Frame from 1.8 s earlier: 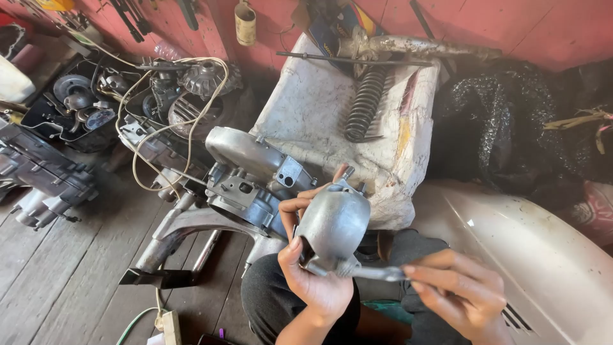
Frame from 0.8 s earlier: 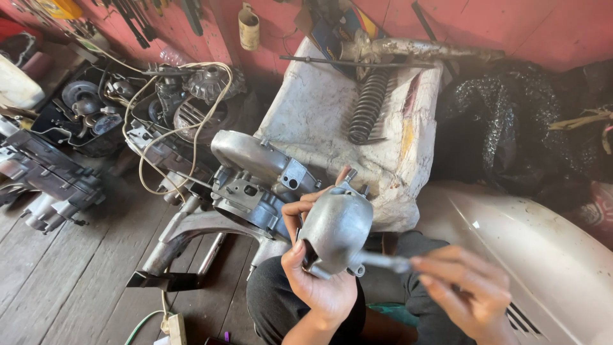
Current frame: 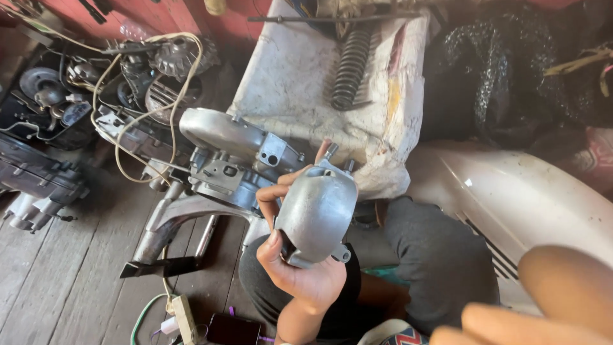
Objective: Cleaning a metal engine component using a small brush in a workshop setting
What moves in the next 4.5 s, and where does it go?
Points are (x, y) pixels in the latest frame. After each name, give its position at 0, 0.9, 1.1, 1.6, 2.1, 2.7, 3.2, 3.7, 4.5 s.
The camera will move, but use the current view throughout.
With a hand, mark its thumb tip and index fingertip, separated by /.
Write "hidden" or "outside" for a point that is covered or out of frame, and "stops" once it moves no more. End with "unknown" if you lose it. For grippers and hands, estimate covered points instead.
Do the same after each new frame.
silver metal gear selector housing: (317, 213) (329, 215) (327, 216) (325, 215) (331, 200) (328, 191) (325, 190) (331, 197) (323, 200)
blue-handled toothbrush: hidden hidden hidden (442, 285) (407, 190) (401, 179) (388, 213) (400, 192) (400, 180)
left hand: (282, 235)/(296, 187) (292, 242)/(308, 191) (294, 241)/(307, 194) (294, 243)/(304, 188) (294, 221)/(308, 181) (293, 212)/(307, 174) (292, 213)/(305, 169) (296, 218)/(309, 177) (287, 225)/(301, 179)

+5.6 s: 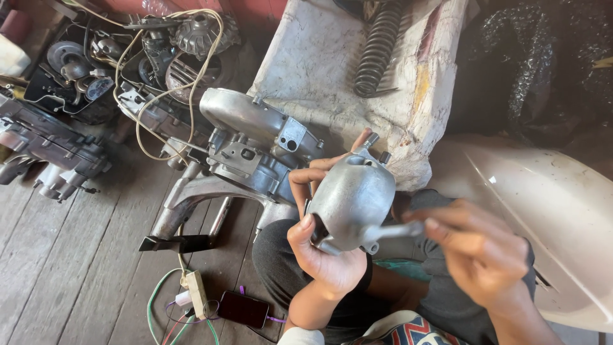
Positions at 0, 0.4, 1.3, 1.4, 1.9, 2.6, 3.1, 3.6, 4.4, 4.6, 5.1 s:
silver metal gear selector housing: (351, 202) (351, 205) (358, 206) (359, 208) (360, 201) (362, 208) (360, 205) (358, 207) (360, 211) stops
blue-handled toothbrush: (402, 230) (424, 195) (406, 230) (418, 208) (404, 224) (418, 204) (406, 228) (406, 234) (412, 224) (387, 254) (422, 202)
left hand: (313, 223)/(332, 182) (313, 225)/(332, 183) (320, 227)/(339, 184) (319, 226)/(339, 184) (322, 220)/(342, 178) (323, 222)/(343, 181) (320, 222)/(340, 182) (319, 225)/(339, 183) (320, 228)/(340, 187) stops
right hand: (429, 228)/(432, 233) (442, 215)/(447, 218) (431, 233)/(432, 232) (434, 227)/(441, 230) (431, 228)/(434, 227) (440, 225)/(441, 220) (432, 231)/(433, 231) (429, 235)/(425, 232) (435, 228)/(437, 226) (423, 242)/(421, 240) (440, 221)/(448, 223)

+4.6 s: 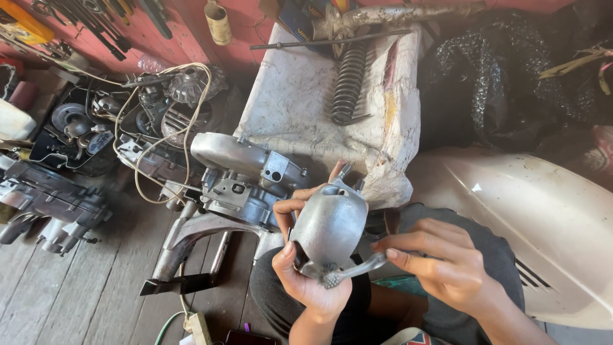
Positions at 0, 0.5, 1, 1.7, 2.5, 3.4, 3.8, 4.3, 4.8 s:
silver metal gear selector housing: (329, 230) (332, 230) (341, 226) (360, 227) (348, 212) (350, 224) (352, 209) (322, 197) (325, 196)
blue-handled toothbrush: (366, 266) (392, 214) (393, 242) (426, 229) (418, 222) (406, 251) (412, 226) (419, 201) (518, 170)
left hand: (295, 248)/(312, 206) (295, 248)/(313, 209) (318, 253)/(322, 203) (405, 272)/(325, 195) (370, 225)/(343, 214) (374, 248)/(350, 232) (350, 216)/(380, 218) (346, 211)/(371, 209) (335, 210)/(367, 204)
right hand: (398, 251)/(394, 249) (411, 230)/(416, 231) (414, 247)/(417, 234) (439, 234)/(441, 227) (431, 233)/(437, 228) (428, 241)/(432, 240) (428, 229)/(428, 223) (478, 218)/(431, 197) (552, 164)/(544, 160)

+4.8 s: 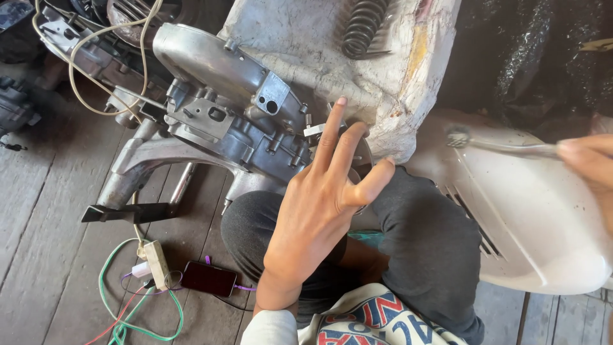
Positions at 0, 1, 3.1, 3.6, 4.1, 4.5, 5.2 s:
silver metal gear selector housing: (330, 149) (440, 242) (403, 255) (406, 254) (409, 255) (416, 252) (400, 261)
blue-handled toothbrush: (532, 150) (473, 172) (531, 170) (477, 242) (520, 216) (482, 250) (492, 218)
left hand: (337, 167)/(386, 167) (445, 309)/(415, 208) (427, 288)/(379, 218) (430, 287)/(382, 216) (434, 285)/(383, 220) (440, 281)/(392, 220) (428, 293)/(366, 225)
right hand: (574, 150)/(562, 144) (462, 228)/(428, 209) (519, 175)/(519, 197) (533, 232)/(480, 222) (533, 202)/(547, 244) (513, 243)/(467, 229) unknown

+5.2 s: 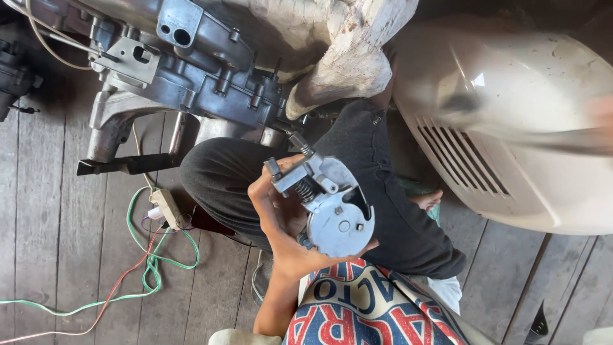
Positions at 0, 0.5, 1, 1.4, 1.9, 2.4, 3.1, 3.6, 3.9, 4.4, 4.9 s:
silver metal gear selector housing: (330, 206) (329, 208) (342, 204) (344, 207) (344, 207) (343, 201) (348, 212) (360, 215) (357, 210) (347, 195) (335, 200)
blue-handled toothbrush: (472, 146) (489, 120) (456, 147) (462, 164) (452, 176) (417, 209) (405, 227) (411, 216) (402, 223) (401, 203) (423, 177)
left hand: (368, 240)/(283, 166) (371, 242)/(284, 164) (382, 242)/(299, 160) (386, 244)/(302, 164) (383, 244)/(299, 162) (383, 245)/(305, 158) (382, 255)/(314, 181) (392, 251)/(321, 181) (389, 253)/(321, 174) (377, 245)/(315, 161) (360, 268)/(298, 151)

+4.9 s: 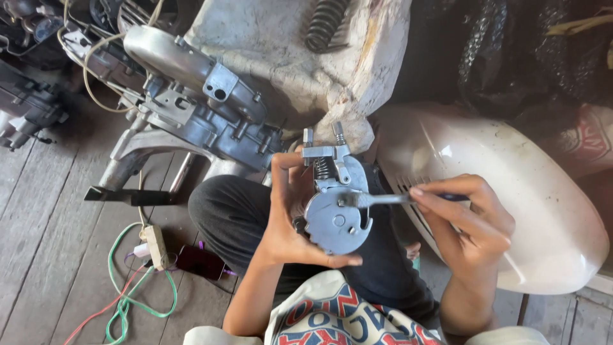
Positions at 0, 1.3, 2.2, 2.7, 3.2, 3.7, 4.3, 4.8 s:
silver metal gear selector housing: (337, 201) (181, 105) (217, 113) (218, 118) (229, 121) (217, 140) (219, 138) (216, 123)
blue-handled toothbrush: (402, 198) (264, 181) (267, 178) (291, 141) (272, 163) (262, 173) (266, 173) (276, 154)
left hand: (352, 258)/(314, 163) (122, 142)/(227, 78) (162, 159)/(255, 80) (174, 163)/(256, 78) (174, 153)/(263, 82) (181, 190)/(236, 89) (174, 183)/(245, 89) (180, 172)/(229, 71)
right hand: (416, 198)/(416, 192) (299, 196)/(266, 179) (305, 192)/(270, 175) (323, 172)/(301, 141) (312, 190)/(278, 163) (301, 193)/(262, 169) (304, 192)/(268, 167) (316, 184)/(283, 147)

